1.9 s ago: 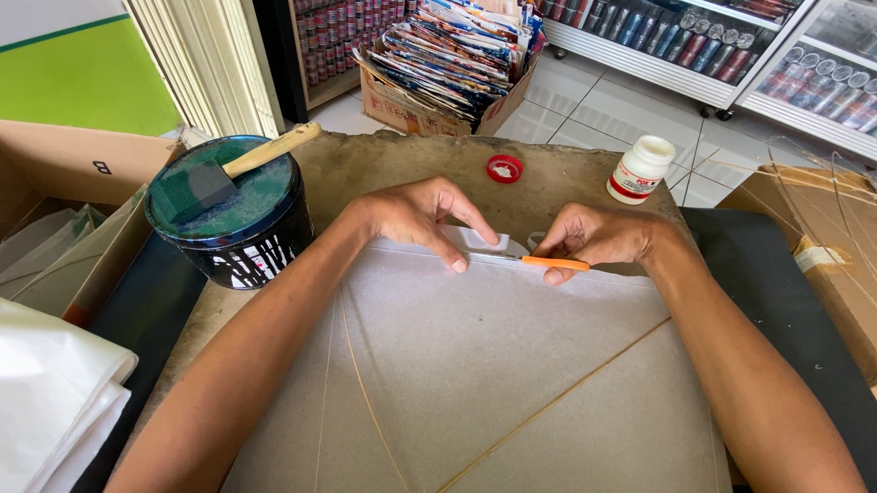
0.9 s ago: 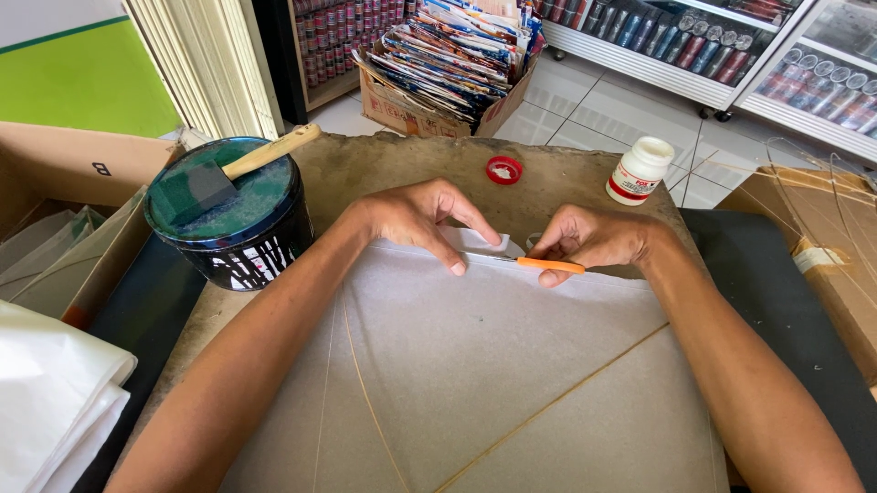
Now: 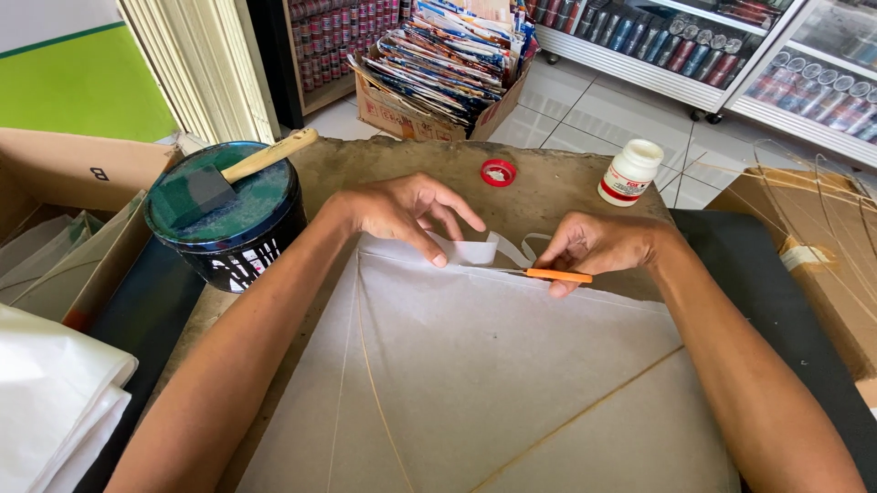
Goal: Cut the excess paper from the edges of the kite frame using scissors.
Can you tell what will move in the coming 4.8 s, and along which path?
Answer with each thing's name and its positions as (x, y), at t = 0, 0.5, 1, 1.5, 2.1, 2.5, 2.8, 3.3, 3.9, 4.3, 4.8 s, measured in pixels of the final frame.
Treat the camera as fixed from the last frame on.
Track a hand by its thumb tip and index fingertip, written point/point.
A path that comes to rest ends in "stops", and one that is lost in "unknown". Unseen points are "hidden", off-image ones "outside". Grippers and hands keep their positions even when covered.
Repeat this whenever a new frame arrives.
orange-handled scissors: (540, 274) (557, 265) (548, 267) (545, 270) (543, 266) (536, 267) (535, 268) stops
white paper kite with bamboo frame: (493, 386) (533, 389) stops
left hand: (443, 266)/(488, 225) (454, 280)/(489, 235) (454, 283)/(495, 234) (458, 287)/(498, 261) (454, 287)/(498, 255) (453, 286)/(499, 254) (454, 288)/(500, 252) (452, 287)/(499, 252) (458, 281)/(500, 251) (493, 237)/(512, 227) (498, 249)/(466, 261)
right hand: (554, 299)/(525, 283) (573, 293)/(542, 276) (563, 297)/(529, 278) (563, 298)/(529, 282) (559, 291)/(527, 278) (553, 291)/(522, 278) (552, 291)/(520, 279) stops

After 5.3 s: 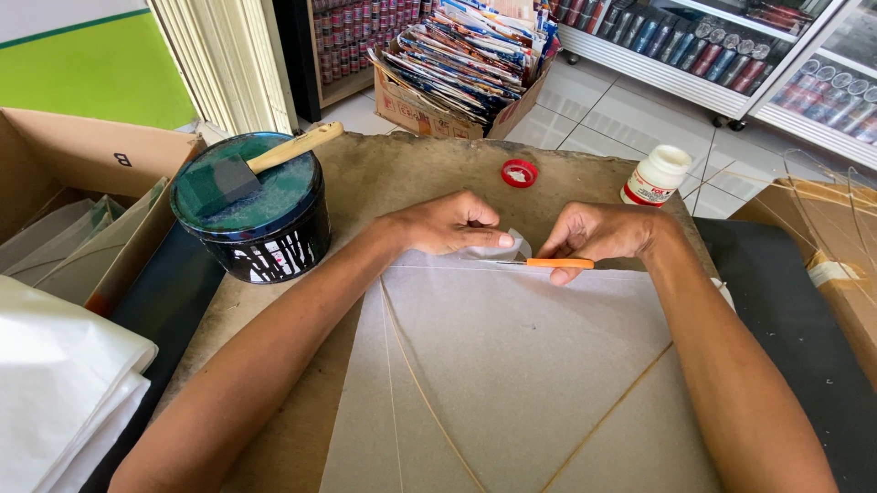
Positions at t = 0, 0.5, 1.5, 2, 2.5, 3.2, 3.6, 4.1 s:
left hand: (510, 244)/(472, 249) (511, 242)/(471, 247) (515, 238)/(475, 247) (515, 243)/(480, 246) (516, 244)/(482, 247) (518, 243)/(480, 245) (503, 225)/(459, 246) (499, 234)/(451, 241)

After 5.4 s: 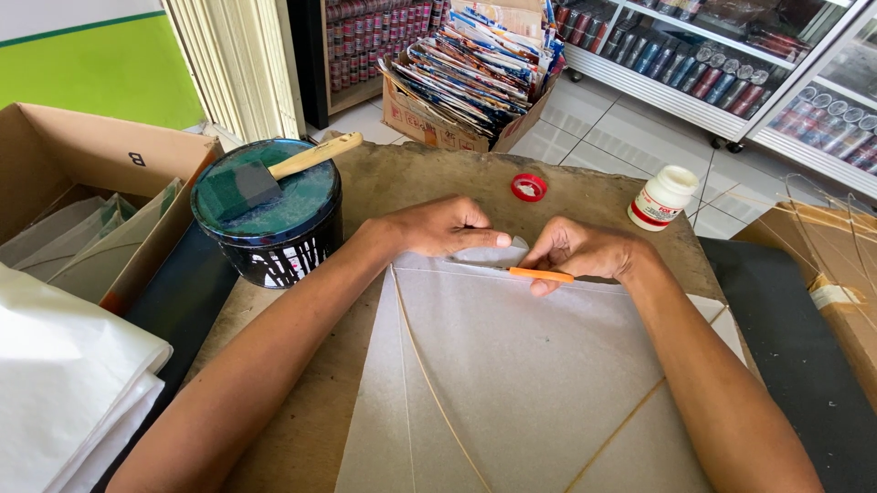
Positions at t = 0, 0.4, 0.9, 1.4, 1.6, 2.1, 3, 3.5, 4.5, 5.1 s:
orange-handled scissors: (522, 273) (523, 273) (521, 273) (520, 272) (515, 273) (512, 274) (509, 273) (500, 272) stops
left hand: (507, 241)/(464, 253) (509, 243)/(464, 254) (511, 241)/(469, 255) (510, 236)/(472, 254) (512, 240)/(471, 254) (514, 238)/(469, 252) (485, 229)/(434, 245) stops
right hand: (532, 299)/(505, 279) (533, 297)/(507, 276) (529, 296)/(503, 276) (527, 297)/(501, 277) (523, 302)/(495, 279) (518, 303)/(491, 280) (518, 302)/(491, 282) (508, 300)/(484, 277) stops

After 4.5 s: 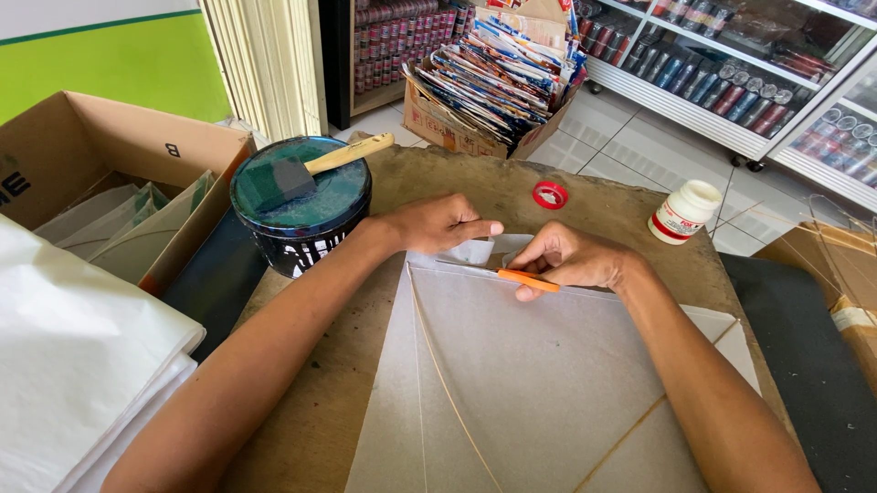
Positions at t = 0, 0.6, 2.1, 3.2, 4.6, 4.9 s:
orange-handled scissors: (511, 275) (511, 275) (504, 274) (496, 274) (487, 274) (484, 272)
right hand: (517, 302)/(496, 283) (517, 301)/(497, 280) (509, 300)/(489, 280) (500, 301)/(480, 276) (490, 301)/(470, 275) (486, 300)/(465, 271)

